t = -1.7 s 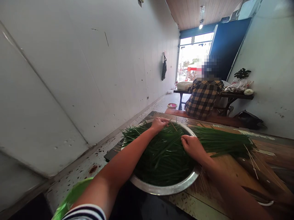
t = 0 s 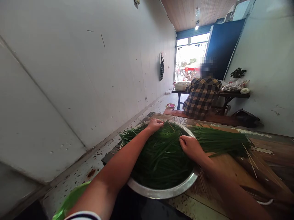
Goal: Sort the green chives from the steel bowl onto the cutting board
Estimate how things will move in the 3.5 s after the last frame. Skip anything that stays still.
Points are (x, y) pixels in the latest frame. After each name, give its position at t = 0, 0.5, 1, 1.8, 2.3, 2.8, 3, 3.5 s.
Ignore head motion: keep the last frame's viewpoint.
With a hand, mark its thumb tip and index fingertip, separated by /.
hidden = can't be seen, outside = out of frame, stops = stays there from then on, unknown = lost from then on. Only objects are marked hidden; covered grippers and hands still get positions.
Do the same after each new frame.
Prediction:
left hand: (163, 125)/(165, 125) (165, 124)/(166, 125) (166, 124)/(166, 123) (166, 125)/(167, 123) (166, 124)/(167, 123) (169, 125)/(166, 129) (169, 132)/(166, 132) (165, 128)/(165, 128)

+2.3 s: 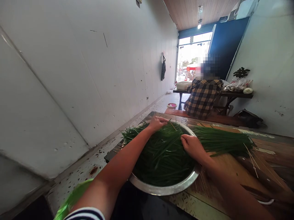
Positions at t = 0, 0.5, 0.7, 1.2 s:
left hand: (168, 124)/(168, 122) (171, 125)/(168, 129) (170, 132)/(168, 132) (166, 128)/(166, 128)

